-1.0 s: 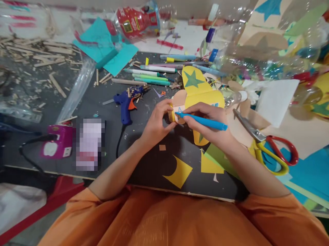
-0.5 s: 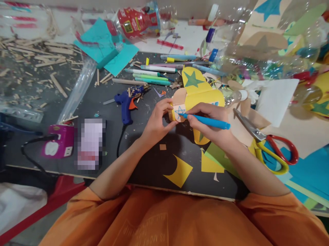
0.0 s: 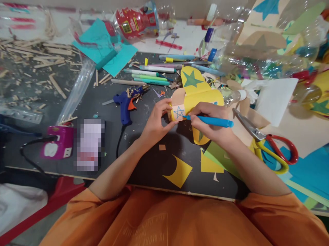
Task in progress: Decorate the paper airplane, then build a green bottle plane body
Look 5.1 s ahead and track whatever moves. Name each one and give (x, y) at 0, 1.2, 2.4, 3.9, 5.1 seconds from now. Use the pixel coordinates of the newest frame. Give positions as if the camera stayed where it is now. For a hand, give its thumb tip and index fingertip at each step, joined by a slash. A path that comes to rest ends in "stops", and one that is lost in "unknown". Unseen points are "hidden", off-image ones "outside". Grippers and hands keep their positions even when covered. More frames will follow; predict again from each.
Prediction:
blue marker: (209, 120) (211, 113) (214, 113) (209, 117) (210, 117)
right hand: (190, 117)/(195, 126) (190, 108)/(197, 117) (192, 106)/(199, 118) (186, 110)/(193, 120) (187, 110)/(197, 121)

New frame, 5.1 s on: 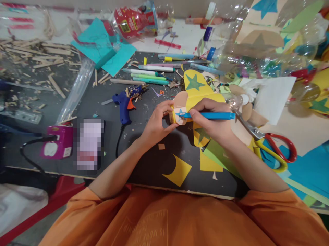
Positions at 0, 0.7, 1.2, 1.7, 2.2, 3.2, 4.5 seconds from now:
right hand: (186, 109)/(195, 120) (188, 109)/(196, 120) (189, 108)/(199, 120) (190, 108)/(201, 119) (192, 108)/(200, 119) (186, 115)/(186, 117) (187, 116)/(187, 119)

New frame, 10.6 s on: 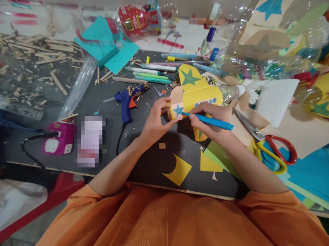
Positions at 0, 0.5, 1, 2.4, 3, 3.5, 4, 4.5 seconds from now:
yellow paper-covered bottle airplane: (200, 98) (201, 98) (200, 98) (200, 98) (200, 98) (201, 100) (203, 94) (214, 101)
blue marker: (209, 120) (211, 121) (203, 125) (207, 124) (201, 127) (231, 115) (221, 134) (249, 141)
left hand: (178, 121)/(171, 108) (178, 121)/(171, 108) (178, 121)/(171, 107) (178, 122)/(171, 107) (177, 121)/(171, 107) (178, 121)/(170, 108) (186, 135)/(176, 113) (186, 149)/(189, 146)
right hand: (190, 115)/(191, 121) (193, 115)/(194, 123) (185, 120)/(184, 122) (188, 118)/(189, 121) (185, 120)/(184, 124) (213, 105)/(205, 99) (200, 130)/(214, 110) (215, 139)/(255, 113)

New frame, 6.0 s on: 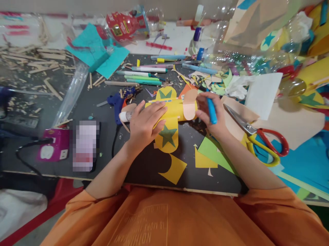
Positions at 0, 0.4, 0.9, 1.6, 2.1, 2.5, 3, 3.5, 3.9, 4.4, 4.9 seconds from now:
blue marker: (211, 110) (238, 111) (214, 115) (214, 116) (222, 115) (235, 117) (225, 116) (219, 121) (215, 126) (216, 126) (216, 115)
right hand: (196, 112)/(202, 98) (212, 103)/(208, 106) (191, 112)/(193, 114) (193, 112)/(195, 115) (198, 108)/(204, 115) (210, 105)/(209, 112) (203, 109)/(205, 117) (200, 113)/(201, 121) (197, 117)/(195, 124) (195, 118)/(194, 122) (197, 109)/(195, 110)

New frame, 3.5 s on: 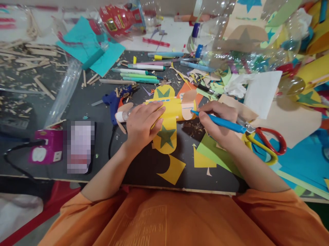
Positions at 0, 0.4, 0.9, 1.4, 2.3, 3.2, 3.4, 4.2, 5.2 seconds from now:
blue marker: (219, 121) (214, 126) (215, 126) (216, 114) (213, 123) (215, 115) (219, 118) (211, 119) (221, 120)
right hand: (200, 113)/(200, 121) (196, 117)/(194, 124) (194, 118)/(193, 122) (196, 108)/(194, 110) (193, 116)/(193, 123) (195, 109)/(194, 114) (198, 110)/(198, 119) (191, 115)/(192, 115) (203, 115)/(202, 123)

